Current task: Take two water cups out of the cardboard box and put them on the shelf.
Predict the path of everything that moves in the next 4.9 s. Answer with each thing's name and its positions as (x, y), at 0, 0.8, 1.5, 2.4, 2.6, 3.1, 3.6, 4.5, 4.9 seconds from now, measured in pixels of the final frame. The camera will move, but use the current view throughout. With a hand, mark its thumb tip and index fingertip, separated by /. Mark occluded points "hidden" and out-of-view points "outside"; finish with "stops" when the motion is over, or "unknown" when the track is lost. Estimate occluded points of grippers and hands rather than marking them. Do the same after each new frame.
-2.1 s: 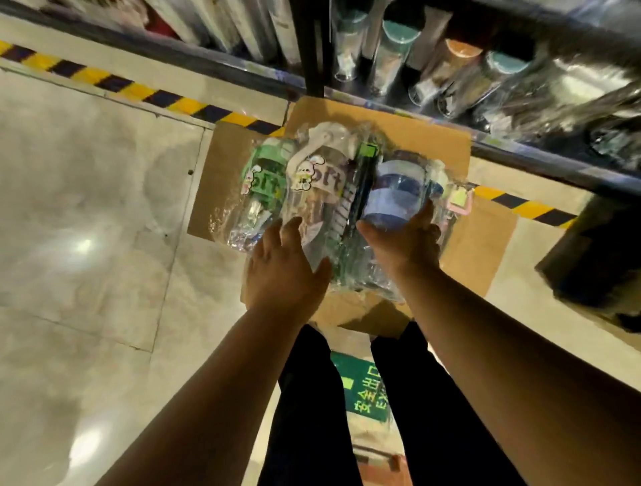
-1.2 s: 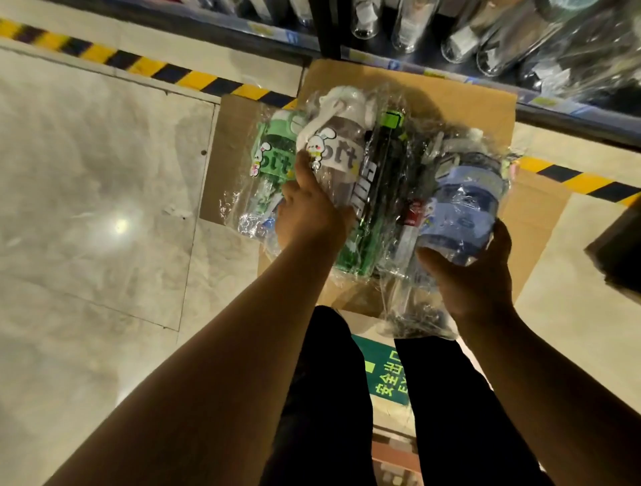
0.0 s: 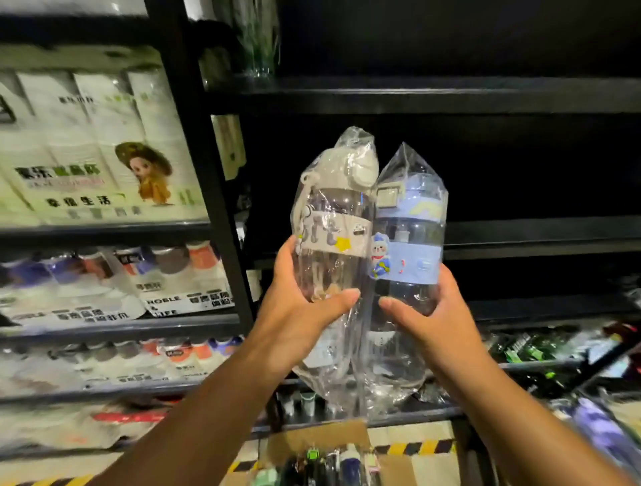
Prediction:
clear bottle with beige lid and cartoon band: (330, 263) outside outside outside outside outside outside hidden hidden
clear bottle with blue lid and band: (404, 276) outside outside outside outside outside outside hidden hidden
left hand: (360, 293)/(304, 229) outside outside (306, 59)/(237, 5) (294, 56)/(220, 2) (284, 51)/(217, 5) (284, 54)/(218, 12) (295, 474)/(270, 448) outside
right hand: (379, 301)/(405, 253) outside (402, 9)/outside (385, 51)/outside (346, 53)/outside (301, 43)/(352, 9) (306, 58)/(355, 11) (327, 452)/(326, 406) outside/(326, 461)

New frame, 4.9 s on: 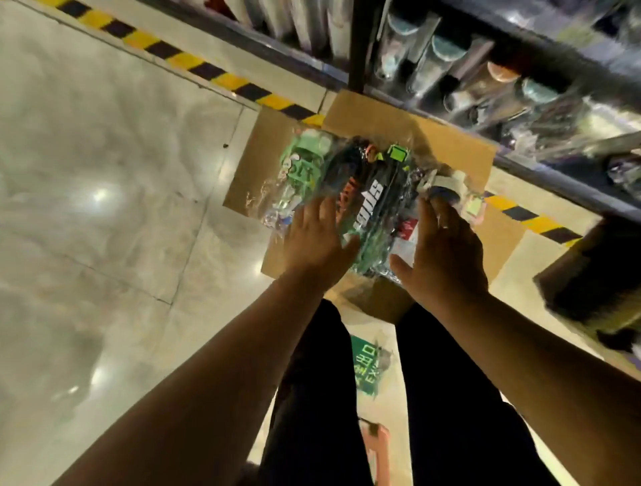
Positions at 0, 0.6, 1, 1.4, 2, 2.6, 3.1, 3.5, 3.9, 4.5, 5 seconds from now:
black and lime green sport bottle: (376, 205) (384, 205) (383, 207) (363, 207) (376, 185) hidden hidden hidden hidden hidden hidden
clear bottle with red and white label: (421, 225) (421, 225) (427, 230) (425, 228) (462, 224) hidden hidden hidden hidden hidden hidden
left hand: (358, 234)/(331, 192) (382, 243)/(343, 201) (389, 248)/(346, 201) (382, 250)/(336, 214) (387, 239)/(342, 192) unknown
right hand: (390, 251)/(426, 190) (408, 257)/(448, 225) (401, 238)/(449, 231) (394, 236)/(446, 234) (420, 243)/(470, 228) unknown

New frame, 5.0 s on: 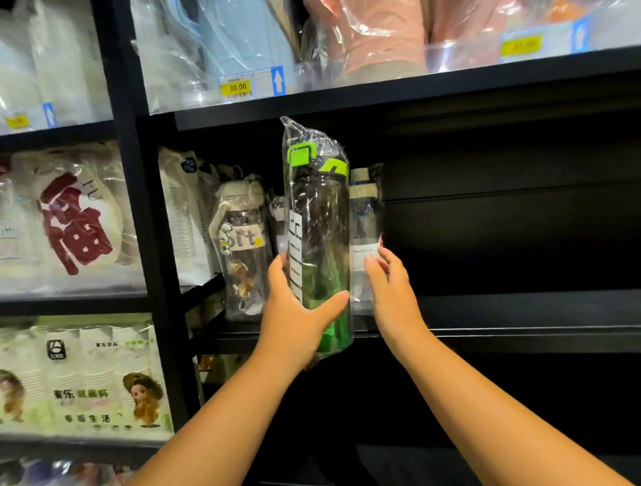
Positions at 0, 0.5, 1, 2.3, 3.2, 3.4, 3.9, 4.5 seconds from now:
black and lime green sport bottle: (319, 246) (428, 238) (429, 242) (414, 234) stops
left hand: (346, 290)/(289, 246) (392, 234)/(406, 235) (381, 309)/(374, 294) (366, 335)/(356, 317) outside outside outside outside
right hand: (368, 254)/(381, 242) (421, 241)/(436, 231) (411, 258)/(455, 236) (395, 319)/(426, 285) outside outside outside outside

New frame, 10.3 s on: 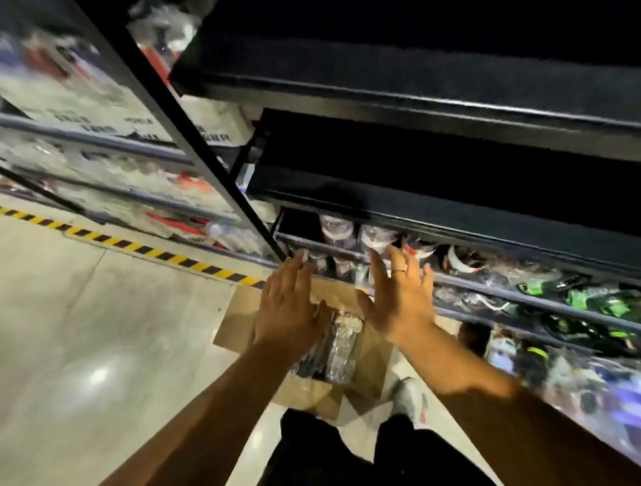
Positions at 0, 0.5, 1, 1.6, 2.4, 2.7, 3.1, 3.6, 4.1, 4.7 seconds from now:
pale green bottle with pink handle: (345, 349) (345, 349) (348, 345) (288, 344) (270, 342) (275, 315) (294, 254) hidden hidden hidden
tall dark grey bottle with black lid: (319, 353) (319, 353) (319, 353) (319, 353) (320, 344) (331, 314) (416, 275) hidden hidden hidden
left hand: (327, 300)/(311, 264) (280, 335)/(271, 313) (302, 358)/(296, 340) (294, 333)/(292, 331) (277, 334)/(274, 329) (285, 299)/(277, 288) (322, 235)/(308, 190) unknown
right hand: (357, 288)/(374, 250) (315, 346)/(336, 330) (331, 353)/(362, 347) (299, 343)/(301, 341) (297, 355)/(312, 347) (302, 340)/(312, 321) (342, 315)/(416, 260) unknown

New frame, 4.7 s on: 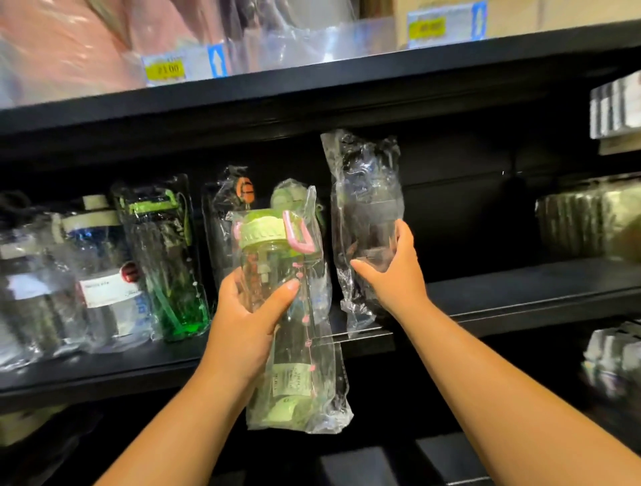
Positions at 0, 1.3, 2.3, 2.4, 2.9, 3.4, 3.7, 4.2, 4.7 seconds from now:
pale green bottle with pink handle: (280, 319) (460, 217) (432, 232) (432, 232) hidden hidden hidden hidden hidden
left hand: (298, 283)/(262, 258) (375, 312)/(367, 294) (363, 376)/(351, 333) (354, 400)/(346, 353) outside outside outside outside outside
right hand: (353, 259)/(399, 216) (431, 251)/(465, 215) (424, 278)/(471, 250) (406, 326)/(441, 286) outside outside outside outside outside

